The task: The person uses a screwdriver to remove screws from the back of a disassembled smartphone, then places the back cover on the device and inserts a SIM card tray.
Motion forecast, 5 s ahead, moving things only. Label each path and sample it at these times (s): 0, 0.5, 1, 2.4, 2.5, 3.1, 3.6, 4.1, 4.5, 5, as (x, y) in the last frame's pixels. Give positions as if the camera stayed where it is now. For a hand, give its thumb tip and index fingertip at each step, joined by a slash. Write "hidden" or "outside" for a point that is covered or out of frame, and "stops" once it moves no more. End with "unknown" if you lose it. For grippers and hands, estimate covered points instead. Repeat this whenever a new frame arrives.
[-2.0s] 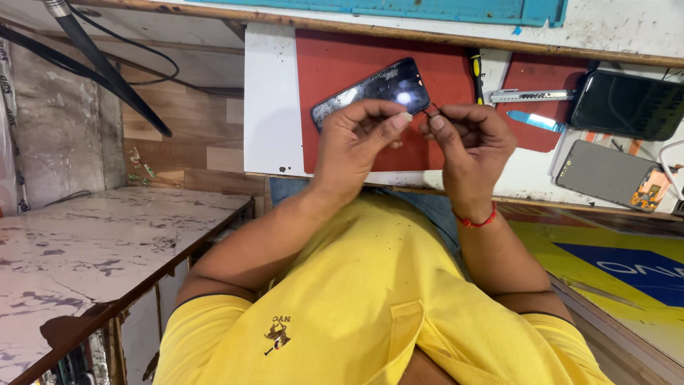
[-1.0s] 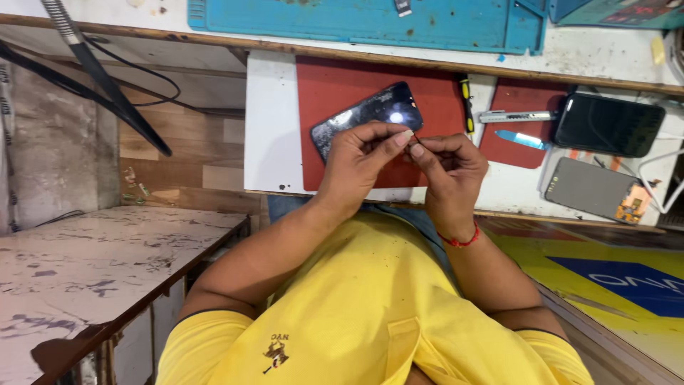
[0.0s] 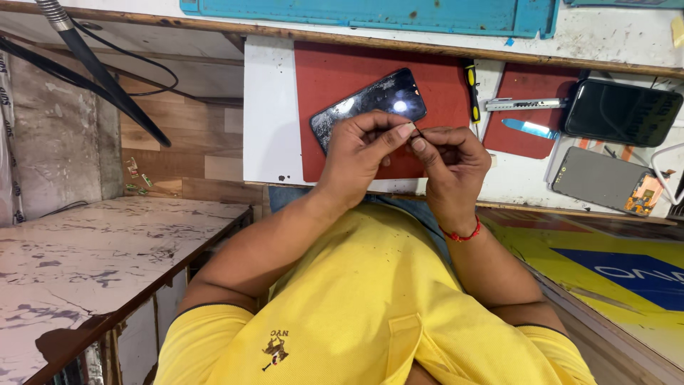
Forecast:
small thin metal SIM ejector tool: (416, 132) (415, 125) (463, 95) (414, 124) (414, 124) (414, 122) (420, 131) hidden hidden hidden
left hand: (405, 130)/(409, 127) (408, 134)/(417, 125) (366, 138)/(348, 92) (404, 127)/(406, 120) (404, 126)/(406, 121) (406, 127)/(405, 123) (410, 136)/(412, 135) (405, 129)/(410, 129) (395, 122)/(398, 123) (404, 135)/(405, 136)
right hand: (419, 143)/(428, 139) (418, 132)/(417, 120) (466, 104)/(471, 89) (426, 128)/(415, 115) (423, 128)/(413, 114) (421, 131)/(415, 118) (421, 134)/(424, 122) (420, 132)/(419, 123) (408, 130)/(404, 122) (411, 133)/(407, 136)

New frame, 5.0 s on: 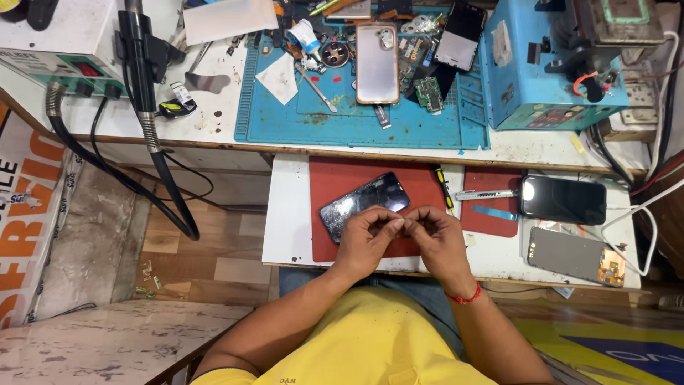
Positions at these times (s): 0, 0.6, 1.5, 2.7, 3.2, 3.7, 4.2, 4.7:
small thin metal SIM ejector tool: hidden (412, 216) (413, 233) (415, 233) (417, 235) (416, 238) (435, 221) (423, 217)
left hand: (400, 221)/(401, 223) (412, 229)/(411, 219) (409, 233)/(407, 219) (412, 237)/(413, 225) (412, 240)/(413, 228) (412, 244)/(414, 233) (383, 221)/(367, 189) (380, 229)/(365, 190)
right hand: (407, 221)/(404, 223) (417, 217)/(416, 207) (435, 222)/(435, 216) (425, 227)/(443, 217) (425, 229)/(441, 218) (422, 232)/(435, 222) (437, 216)/(432, 210) (424, 222)/(420, 213)

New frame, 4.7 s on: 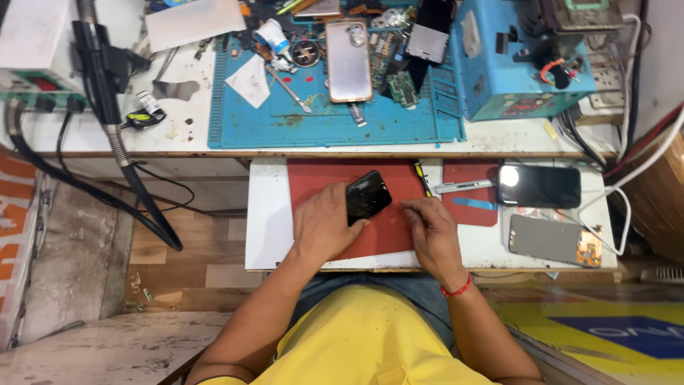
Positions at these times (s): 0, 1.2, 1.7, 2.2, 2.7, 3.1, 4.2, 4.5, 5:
black smartphone with cracked screen: (355, 202) (344, 203) (346, 202) (347, 202) (331, 176) (333, 169) (335, 168) (331, 170) (322, 165)
small thin metal SIM ejector tool: (407, 209) (393, 221) (391, 220) (395, 219) (386, 210) (378, 202) (380, 202) (380, 203) hidden
left hand: (366, 224)/(348, 186) (361, 220)/(341, 187) (363, 221)/(343, 189) (363, 219)/(343, 189) (346, 175)/(324, 156) (347, 172)/(332, 155) (366, 178)/(336, 156) (363, 180)/(331, 155) (340, 172)/(323, 149)
right hand: (409, 213)/(404, 205) (390, 223)/(389, 215) (388, 224)/(388, 216) (391, 221)/(392, 214) (391, 212)/(388, 206) (376, 201)/(377, 196) (380, 203)/(380, 196) (379, 201)/(384, 196) (448, 201)/(457, 197)

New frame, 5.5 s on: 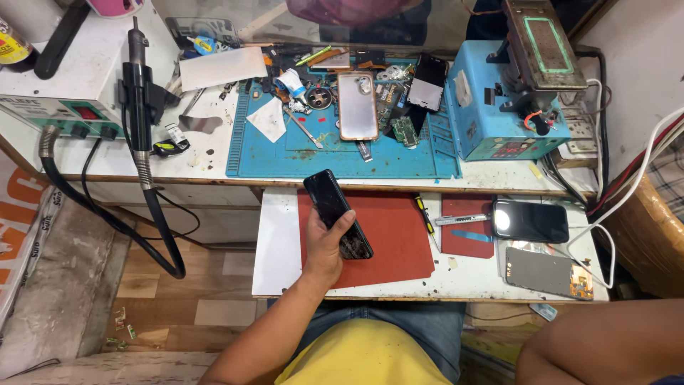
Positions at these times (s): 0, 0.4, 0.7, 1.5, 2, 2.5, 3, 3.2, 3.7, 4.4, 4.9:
left hand: (350, 213)/(338, 204) (349, 215)/(338, 208) (352, 218)/(338, 207) (368, 221)/(347, 206) (363, 220)/(347, 205) (367, 223)/(346, 203) (371, 225)/(343, 200) (358, 225)/(340, 202) (333, 227)/(333, 204) (362, 228)/(339, 209) (371, 232)/(337, 205)
right hand: (539, 226)/(549, 222) (573, 219)/(584, 213) (542, 205)/(550, 199) (386, 255)/(386, 255) (396, 249)/(396, 244) (390, 250)/(391, 247) (392, 246)/(389, 242) (392, 248)/(394, 244) (394, 255)/(397, 252) (386, 253)/(389, 252) (386, 252)/(386, 251)

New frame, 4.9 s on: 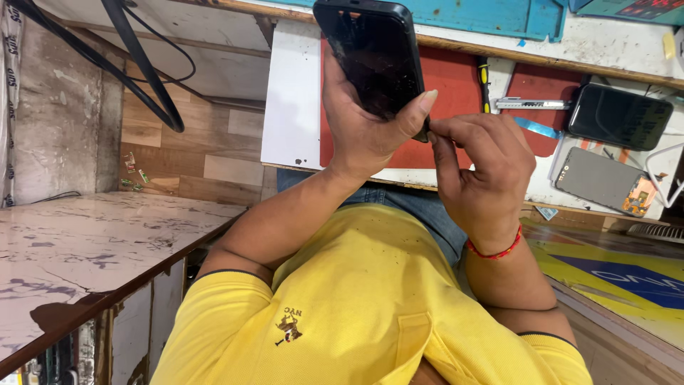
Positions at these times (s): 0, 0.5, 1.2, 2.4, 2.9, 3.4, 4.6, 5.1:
black smartphone with cracked screen: (374, 66) (363, 55) (365, 54) (424, 128) (393, 125) (394, 124) (398, 120) (382, 115)
small thin metal SIM ejector tool: (433, 130) (440, 119) (442, 115) (519, 117) (477, 115) (467, 144) (468, 131) (440, 120)
left hand: (429, 98)/(381, 46) (416, 74)/(373, 43) (413, 74)/(371, 40) (410, 139)/(395, 116) (413, 135)/(417, 119) (416, 131)/(419, 125) (432, 140)/(433, 113) (421, 133)/(408, 120)
right hand: (437, 132)/(442, 131) (437, 124)/(470, 117) (440, 117)/(473, 114) (511, 118)/(541, 130) (473, 117)/(508, 109) (462, 146)/(492, 144) (463, 130)/(498, 129) (440, 121)/(458, 116)

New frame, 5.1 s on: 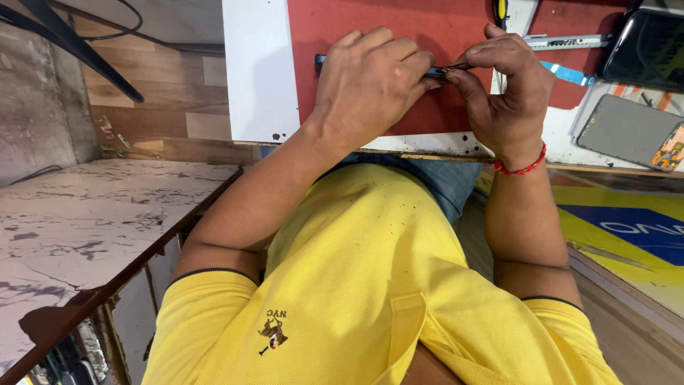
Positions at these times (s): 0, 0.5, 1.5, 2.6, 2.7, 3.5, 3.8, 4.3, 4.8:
black smartphone with cracked screen: (383, 67) (379, 70) (376, 74) (405, 82) (404, 81) (404, 86) (403, 80) (380, 46) (397, 52)
small thin metal SIM ejector tool: (453, 67) (442, 71) (442, 73) hidden hidden (466, 90) (531, 79) (638, 61) hidden
left hand: (431, 86)/(414, 71) (430, 84)/(414, 66) (423, 88)/(408, 72) (447, 95)/(441, 80) (447, 96)/(440, 80) (445, 96)/(443, 80) (437, 96)/(432, 82) (374, 38)/(366, 10) (391, 47)/(384, 17)
right hand: (453, 68)/(476, 61) (453, 67)/(449, 60) (443, 67)/(457, 68) (473, 93)/(486, 85) (468, 92)/(480, 80) (455, 109)/(457, 88) (479, 101)/(496, 90) (615, 39)/(628, 38) (455, 100)/(466, 67)

